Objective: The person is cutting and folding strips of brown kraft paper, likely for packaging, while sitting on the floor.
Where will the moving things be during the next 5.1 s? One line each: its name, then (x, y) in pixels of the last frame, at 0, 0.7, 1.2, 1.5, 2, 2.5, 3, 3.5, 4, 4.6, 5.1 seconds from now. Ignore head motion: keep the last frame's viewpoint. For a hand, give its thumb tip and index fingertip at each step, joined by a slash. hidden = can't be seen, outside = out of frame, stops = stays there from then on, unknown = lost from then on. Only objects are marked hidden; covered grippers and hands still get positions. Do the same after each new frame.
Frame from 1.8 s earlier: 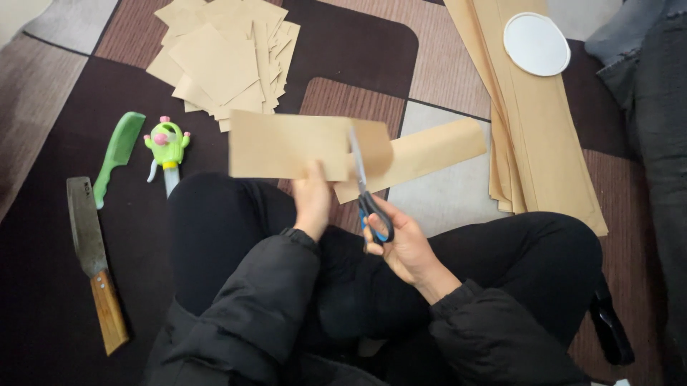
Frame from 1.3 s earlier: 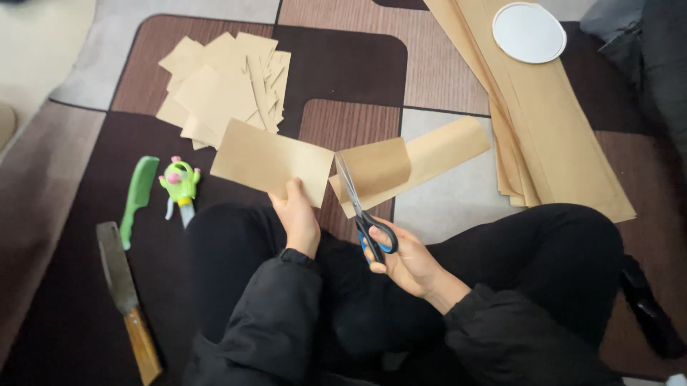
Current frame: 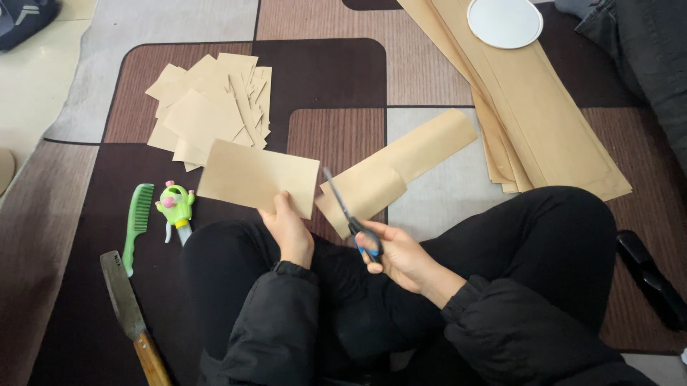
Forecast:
black and blue scissors: (353, 223) (363, 268) (358, 264) (354, 258) (351, 250) (357, 252) (365, 229) (393, 239) stops
kraft paper piece: (260, 179) (366, 202) (362, 197) (264, 117) (234, 132) stops
long kraft paper strip: (413, 159) (413, 159) (413, 159) (413, 159) (413, 159) (393, 169) (377, 154) (388, 191) (353, 165) (350, 177) (373, 200)
left hand: (285, 192)/(268, 186) (348, 221)/(333, 194) (335, 205)/(328, 204) (255, 146)/(258, 153) (243, 153)/(211, 157) (342, 204)/(328, 174) (332, 191)/(323, 183) (344, 226)/(344, 214) (297, 172)/(337, 178) (337, 190)/(327, 175) (360, 205)/(349, 207)
right hand: (356, 233)/(353, 222) (366, 280)/(361, 258) (367, 283)/(360, 258) (367, 279)/(359, 256) (367, 275)/(357, 252) (368, 267)/(354, 243) (366, 239)/(372, 214) (433, 154)/(419, 172) (394, 190)/(389, 193) (390, 201)/(385, 202) (403, 181)/(421, 168)

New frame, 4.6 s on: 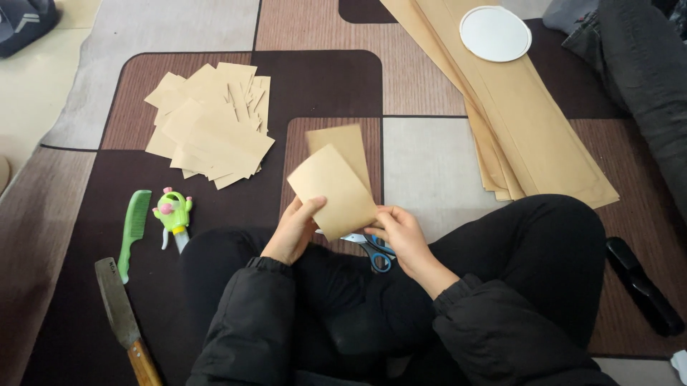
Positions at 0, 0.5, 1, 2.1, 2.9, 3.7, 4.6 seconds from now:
long kraft paper strip: (335, 188) (356, 211) (368, 230) (370, 228) (366, 232) (373, 197) (385, 206)
left hand: (324, 200)/(317, 185) (348, 215)/(337, 217) (357, 216)/(358, 210) (355, 217)/(358, 214) (357, 223)/(359, 218) (328, 195)/(329, 192) (325, 189)/(328, 186)
right hand: (377, 212)/(373, 213) (389, 192)/(407, 179) (391, 196)/(395, 182) (393, 193)/(395, 186) (387, 187)/(392, 174) (422, 173)/(421, 171) (434, 192)/(437, 193)

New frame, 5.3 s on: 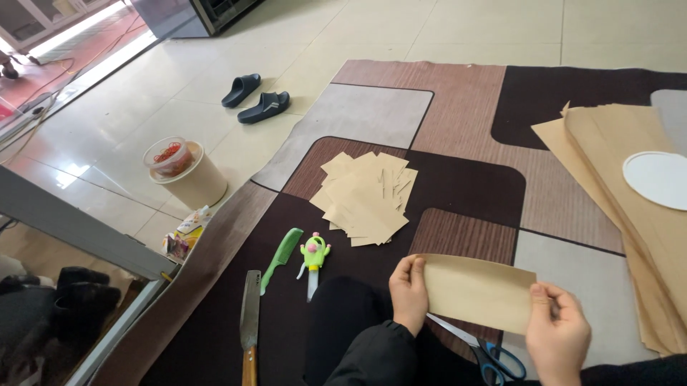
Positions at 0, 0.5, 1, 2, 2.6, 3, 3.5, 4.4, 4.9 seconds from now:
long kraft paper strip: (478, 293) (481, 295) (481, 298) (449, 255) (447, 258) (441, 259) (445, 260) (459, 281) (470, 295)
left hand: (420, 262)/(425, 261) (428, 263)/(430, 262) (426, 265)/(427, 264) (402, 251)/(405, 255) (400, 256)/(404, 256) (396, 256)/(400, 255) (399, 257)/(404, 255) (410, 265)/(412, 267) (418, 265)/(418, 262)
right hand: (537, 292)/(538, 294) (541, 302)/(539, 303) (537, 306)/(539, 306) outside outside outside outside (476, 353)/(464, 351) (566, 268)/(536, 272)

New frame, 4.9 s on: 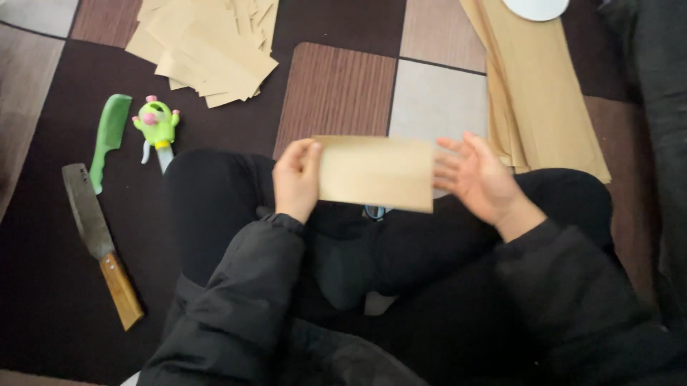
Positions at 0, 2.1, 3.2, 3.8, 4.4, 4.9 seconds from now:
long kraft paper strip: (374, 174) (418, 150) (376, 150) (371, 105) (339, 64) (325, 59)
left hand: (316, 147)/(317, 143) (593, 349)/(600, 294) (359, 128)/(354, 119) (357, 93)/(358, 105) (331, 76)/(302, 56) (319, 66)/(308, 58)
right hand: (469, 134)/(440, 140) (466, 107)/(464, 112) (404, 143)/(405, 150) (404, 103)/(408, 79) (387, 248)/(386, 224) (396, 226)/(392, 213)

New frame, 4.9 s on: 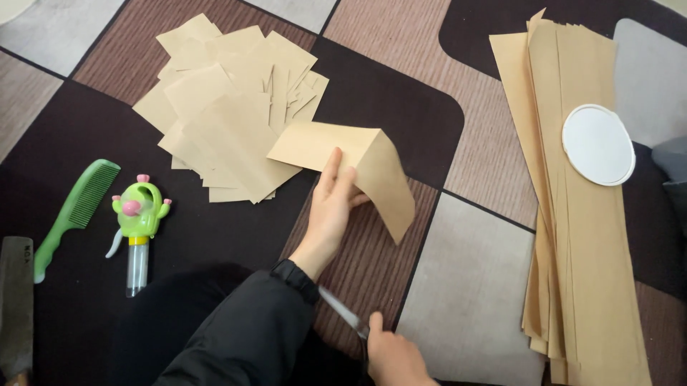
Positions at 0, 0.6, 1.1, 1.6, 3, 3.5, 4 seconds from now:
black and blue scissors: (359, 327) (367, 281) (381, 269) (403, 247) stops
long kraft paper strip: (357, 163) (350, 161) (367, 170) (378, 179) stops
left hand: (349, 174)/(339, 151) (337, 182)/(317, 180) (363, 189)/(377, 185) (383, 198)/(398, 201) (384, 201)/(407, 205) stops
right hand: (381, 353)/(381, 332) (360, 308)/(364, 279) (384, 289)/(368, 270) (406, 275)/(391, 246) (400, 274)/(390, 251) stops

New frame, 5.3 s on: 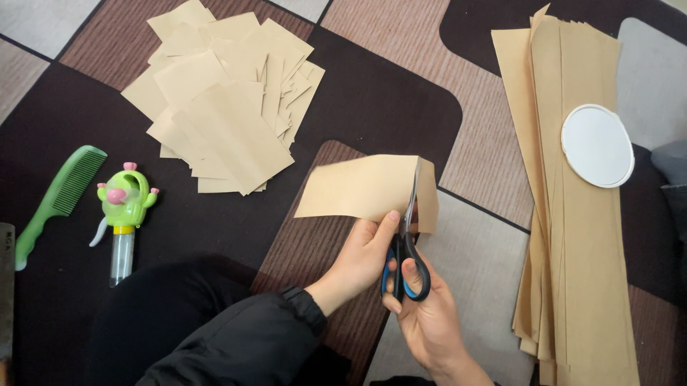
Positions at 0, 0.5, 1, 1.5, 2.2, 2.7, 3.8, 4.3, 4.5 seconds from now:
black and blue scissors: (406, 238) (406, 236) (353, 277) (341, 310) (344, 312) (337, 324) (358, 314) stops
long kraft paper strip: (368, 189) (367, 188) (303, 152) (398, 229) (391, 201) (392, 189) (280, 130) stops
left hand: (395, 216)/(413, 231) (393, 217)/(406, 237) (314, 174)/(320, 169) (364, 208)/(380, 203) (341, 187)/(335, 165) (330, 172)/(328, 170) (282, 226)/(286, 213) (295, 235)/(295, 223) (293, 236)/(296, 225)
right hand: (412, 260)/(392, 248) (413, 260)/(392, 245) (357, 303)/(356, 268) (360, 337)/(356, 317) (347, 346)/(354, 326) (344, 350)/(349, 336) (549, 333)/(579, 323) (573, 340)/(574, 339) (591, 339)/(592, 343)

